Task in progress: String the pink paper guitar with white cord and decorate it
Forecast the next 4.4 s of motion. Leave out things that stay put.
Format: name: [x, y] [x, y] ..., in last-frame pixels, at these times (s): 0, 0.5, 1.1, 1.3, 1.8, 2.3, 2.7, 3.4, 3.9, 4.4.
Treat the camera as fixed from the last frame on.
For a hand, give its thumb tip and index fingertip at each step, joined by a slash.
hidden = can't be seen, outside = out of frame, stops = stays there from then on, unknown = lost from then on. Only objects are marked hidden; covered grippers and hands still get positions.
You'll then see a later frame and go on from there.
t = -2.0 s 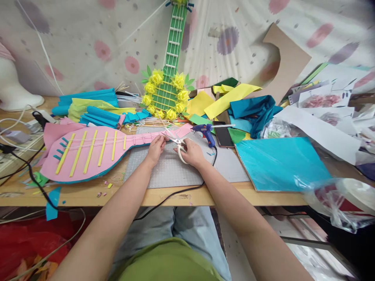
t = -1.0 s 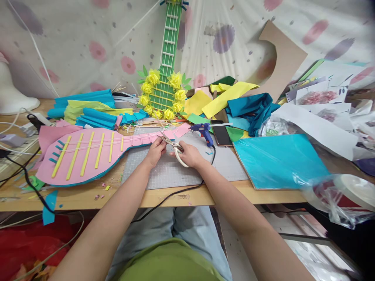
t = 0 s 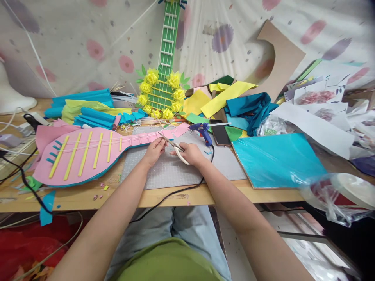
white-handled scissors: [175, 147] [187, 145] [189, 147] [190, 147] stops
small pink paper piece: [180, 130] [180, 130] [180, 130] [178, 124] [177, 135] [181, 113] [177, 154] [174, 158] stops
short wooden stick: [163, 140] [158, 140] [152, 139] [151, 139] [151, 135] [152, 135] [157, 138] [166, 143] stops
left hand: [168, 139]/[167, 145] [151, 132]/[147, 142] [150, 131]/[154, 133] [150, 131]/[153, 132] [151, 130]/[152, 132] [151, 131]/[152, 134] [162, 139]/[166, 140] [173, 149]/[175, 142] [172, 148]/[174, 144] [172, 152]/[171, 149]
right hand: [171, 151]/[179, 153] [195, 151]/[195, 149] [177, 135]/[177, 129] [175, 133]/[174, 129] [173, 119]/[173, 119] [184, 99]/[180, 100] [173, 140]/[169, 139] [170, 143]/[166, 139] [169, 143]/[168, 141] [168, 146]/[167, 142]

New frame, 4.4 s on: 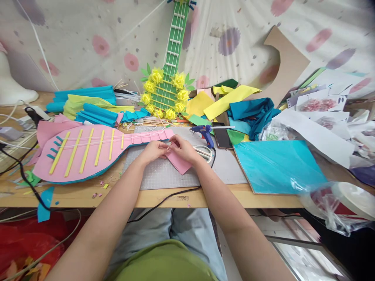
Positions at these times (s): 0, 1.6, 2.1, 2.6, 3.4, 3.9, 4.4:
small pink paper piece: [179, 160] [176, 153] stops
blue hot glue gun: [204, 132] [202, 130] [195, 138] [190, 139] stops
short wooden stick: [169, 146] [149, 131] [162, 140] [165, 143] stops
left hand: [174, 153]/[172, 149] [155, 131]/[153, 130] [165, 138]/[165, 136] [166, 141]/[166, 140] [169, 142]/[169, 143] stops
right hand: [170, 147]/[169, 143] [199, 135]/[204, 135] [192, 144]/[193, 146] [187, 145]/[190, 150] stops

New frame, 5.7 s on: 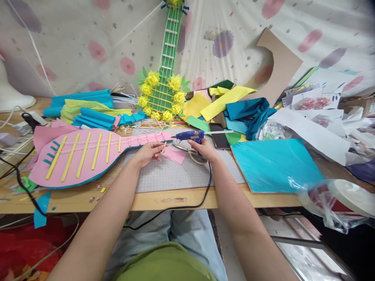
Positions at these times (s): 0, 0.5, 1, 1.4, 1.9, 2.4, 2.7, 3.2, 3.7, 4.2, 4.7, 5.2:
small pink paper piece: [175, 155] [175, 155] [175, 155] [175, 155] [175, 155] [175, 155] [175, 155] [173, 155] [167, 141] [161, 139] [165, 146] [168, 139]
blue hot glue gun: [191, 136] [198, 131] [202, 134] stops
short wooden stick: [164, 147] [162, 145] [161, 142] [161, 141] [183, 131] [185, 136] [186, 136] [185, 137] [182, 136] [175, 139] [173, 140] [180, 136]
left hand: [167, 147]/[169, 147] [163, 143]/[165, 142] [162, 141]/[165, 139] [162, 141]/[165, 138] [158, 137]/[158, 140] [165, 143]/[164, 145] [163, 145]/[158, 145] [164, 151]/[157, 146] [160, 142]/[159, 133] [155, 141]/[159, 134] [163, 134]/[162, 125] [165, 144]/[167, 142]
right hand: [188, 140]/[192, 146] [193, 135]/[200, 137] [170, 149]/[178, 135] [160, 150]/[164, 129] [176, 138]/[187, 129] [178, 141]/[187, 133] [178, 141]/[187, 133] [177, 142]/[186, 133] [183, 138]/[187, 129] [171, 147]/[177, 131] [170, 146]/[178, 131] [176, 140]/[185, 129]

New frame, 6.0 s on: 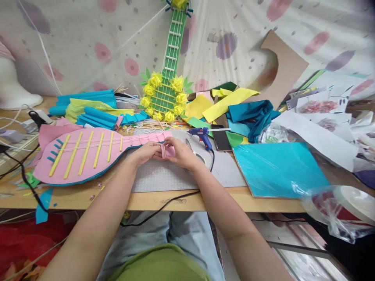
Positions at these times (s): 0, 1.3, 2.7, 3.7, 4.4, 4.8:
short wooden stick: [164, 151] [163, 149] [167, 138] [166, 139] [169, 142] hidden
left hand: [163, 152]/[169, 151] [165, 152]/[166, 152] [167, 141]/[168, 140] [170, 136]/[169, 140] [165, 145]/[164, 149] [168, 141]/[166, 144]
right hand: [165, 158]/[163, 142] [165, 156]/[161, 141] [170, 136]/[174, 129] [170, 138]/[172, 133] [169, 138]/[170, 138] [167, 140]/[173, 140]

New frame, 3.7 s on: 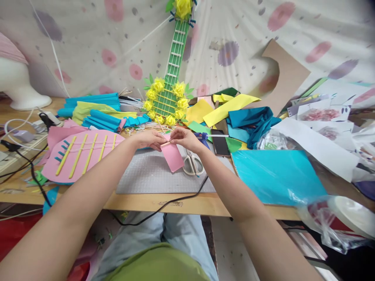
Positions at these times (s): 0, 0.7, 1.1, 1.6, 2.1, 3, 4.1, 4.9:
small pink paper piece: [172, 156] [171, 160] [171, 159] [173, 160] [174, 160] [176, 159] [168, 140] [168, 142]
left hand: [170, 141]/[168, 144] [165, 148]/[163, 152] [168, 145]/[166, 148] [168, 149]/[169, 150] [167, 148]/[168, 151] [171, 150]/[169, 148] [160, 144]/[161, 142] [161, 147]/[160, 147]
right hand: [170, 143]/[172, 137] [169, 142]/[170, 142] [167, 144]/[172, 144] [169, 146]/[172, 145] [171, 148]/[173, 144] [172, 148]/[174, 142] [187, 146]/[189, 146] [197, 142]/[201, 142]

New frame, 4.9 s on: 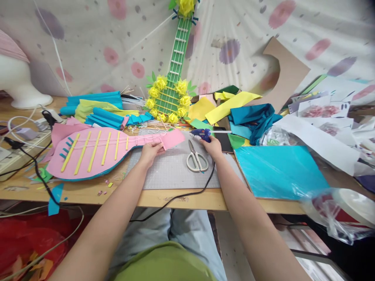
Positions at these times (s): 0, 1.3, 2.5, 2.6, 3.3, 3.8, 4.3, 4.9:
white-handled scissors: [195, 157] [195, 157] [195, 157] [195, 157] [192, 155] [188, 149] [176, 151] [176, 149]
small pink paper piece: [172, 139] [173, 141] [175, 142] [174, 141] [160, 129] [156, 128] [162, 128] [165, 131]
blue hot glue gun: [202, 134] [185, 147] [208, 133] [209, 133] [208, 138] stops
left hand: [165, 143]/[164, 144] [167, 146]/[167, 146] [168, 145]/[166, 146] [167, 144]/[165, 144] [155, 137]/[154, 137] [154, 136]/[153, 136] [157, 138]/[157, 137] [158, 138]/[159, 138]
right hand: [200, 139]/[204, 139] [184, 153]/[185, 151] [204, 136]/[205, 139] [206, 137]/[208, 138] [191, 162]/[199, 159] [188, 159]/[192, 151] [171, 156]/[179, 156] [170, 154]/[178, 157]

